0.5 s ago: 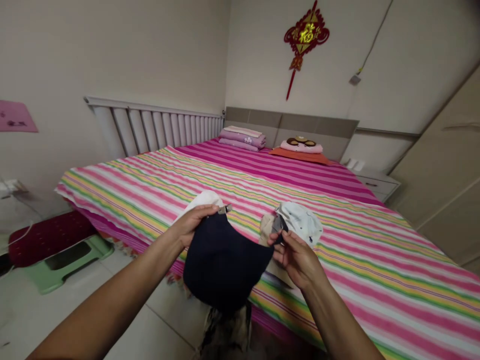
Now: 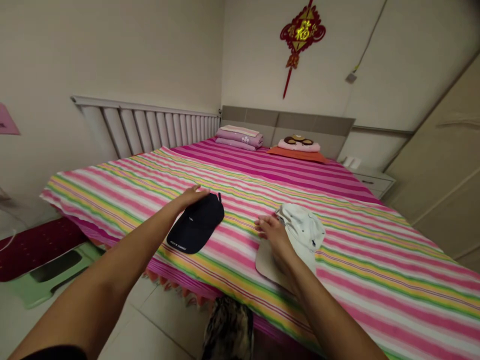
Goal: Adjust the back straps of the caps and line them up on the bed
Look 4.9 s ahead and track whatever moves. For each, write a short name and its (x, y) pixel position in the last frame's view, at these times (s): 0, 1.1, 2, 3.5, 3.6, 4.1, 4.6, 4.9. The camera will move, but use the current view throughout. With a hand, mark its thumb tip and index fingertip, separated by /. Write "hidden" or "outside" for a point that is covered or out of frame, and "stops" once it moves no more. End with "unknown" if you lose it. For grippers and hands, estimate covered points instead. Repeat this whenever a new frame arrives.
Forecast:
navy baseball cap: (197, 222) (207, 238) stops
pale blue-white baseball cap: (302, 230) (337, 262) (367, 320) (238, 307) (225, 286) (200, 222) (203, 209) (204, 210)
gray baseball cap with white lettering: (304, 231) (304, 231) (304, 231) (304, 231) (304, 231) (304, 231) (296, 244) (298, 246)
left hand: (208, 191)/(202, 187) (300, 216)/(308, 221) (322, 266)/(347, 259) (220, 238)/(223, 233) (204, 223)/(206, 218) (213, 184)/(207, 177) (199, 215)/(202, 212) (213, 223)/(211, 211)
right hand: (261, 219)/(260, 219) (333, 279)/(326, 273) (366, 253)/(345, 235) (258, 234)/(263, 240) (254, 222)/(260, 228) (249, 203)/(248, 205) (309, 231)/(317, 224) (316, 220)/(314, 223)

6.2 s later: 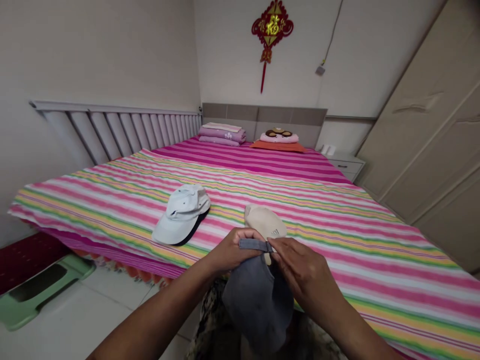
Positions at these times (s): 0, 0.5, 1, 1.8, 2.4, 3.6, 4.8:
gray baseball cap with white lettering: (257, 296) (257, 300) (254, 303) (248, 298) (188, 252) (179, 214) (179, 214)
beige baseball cap: (265, 222) (265, 222) (265, 222) (265, 222) (265, 222) (262, 237) (275, 319)
left hand: (268, 252)/(265, 248) (264, 251)/(267, 253) (265, 253)/(265, 253) (249, 243)/(248, 242) (165, 204)/(165, 205) (248, 221)/(249, 233) (278, 270)/(277, 267)
right hand: (278, 255)/(263, 241) (276, 246)/(272, 257) (275, 255)/(267, 252) (265, 243)/(266, 255) (231, 205)/(230, 215) (271, 213)/(272, 221) (294, 271)/(294, 273)

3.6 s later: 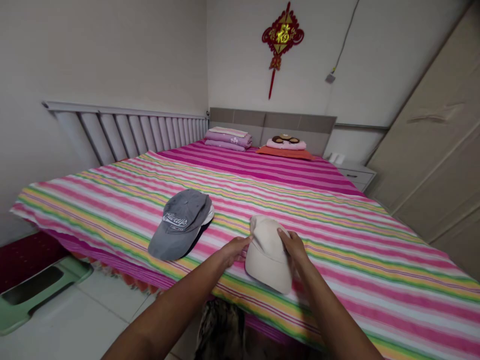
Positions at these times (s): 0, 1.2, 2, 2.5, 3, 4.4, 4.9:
gray baseball cap with white lettering: (181, 222) (181, 222) (181, 222) (181, 222) (181, 222) (177, 256) (203, 255)
beige baseball cap: (269, 253) outside outside (256, 348) (218, 314) (190, 221) (217, 223)
left hand: (255, 236)/(255, 248) (297, 315)/(293, 305) (309, 331)/(294, 315) (247, 259)/(240, 262) (186, 309)/(195, 296) (175, 217)/(186, 220) (208, 218)/(213, 223)
right hand: (280, 228)/(280, 236) (319, 318)/(316, 316) (317, 329)/(318, 328) (296, 327)/(271, 307) (241, 257)/(238, 256) unknown

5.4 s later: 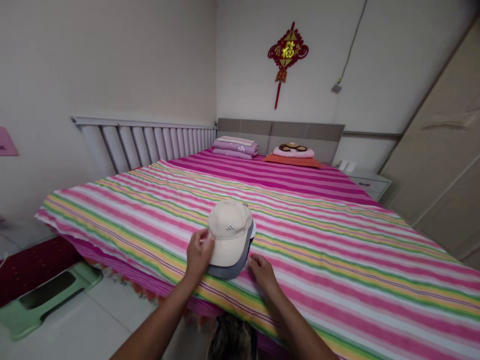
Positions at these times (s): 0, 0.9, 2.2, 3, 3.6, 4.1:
beige baseball cap: (229, 231) (236, 236) (241, 220) outside outside outside
left hand: (218, 242)/(215, 244) (267, 270)/(264, 305) (226, 264)/(222, 255) (240, 292)/(255, 294) (257, 300)/(262, 287) (295, 346)/(301, 329)
right hand: (249, 264)/(250, 271) (390, 309)/(355, 320) (296, 341)/(292, 356) (353, 339)/(323, 319) outside unknown

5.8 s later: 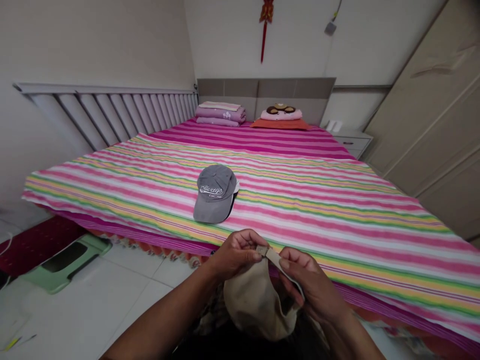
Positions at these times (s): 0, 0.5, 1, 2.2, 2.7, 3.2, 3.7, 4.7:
beige baseball cap: (259, 298) (258, 300) (259, 300) (256, 296) (256, 298) (258, 301) (264, 299) (273, 299)
left hand: (262, 259)/(264, 245) (264, 265)/(267, 250) (267, 263)/(272, 252) (263, 263)/(261, 237) (265, 268)/(264, 239) (265, 268)/(264, 242) (264, 249)/(266, 258) (264, 262)/(258, 245)
right hand: (279, 257)/(283, 271) (275, 260)/(283, 275) (273, 258)/(275, 267) (276, 261)/(277, 273) (269, 258)/(275, 268) (271, 261)/(275, 266) (270, 258)/(275, 262) (290, 258)/(295, 276)

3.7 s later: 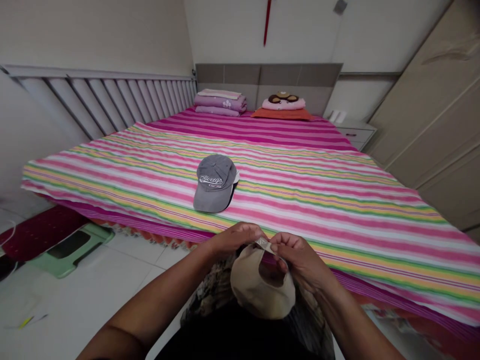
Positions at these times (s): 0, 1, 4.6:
beige baseball cap: (262, 282) (271, 282) (288, 252)
left hand: (263, 236)/(264, 245) (263, 248)/(257, 233) (263, 231)/(266, 225)
right hand: (269, 244)/(273, 248) (288, 245)/(292, 262) (306, 270)/(300, 255)

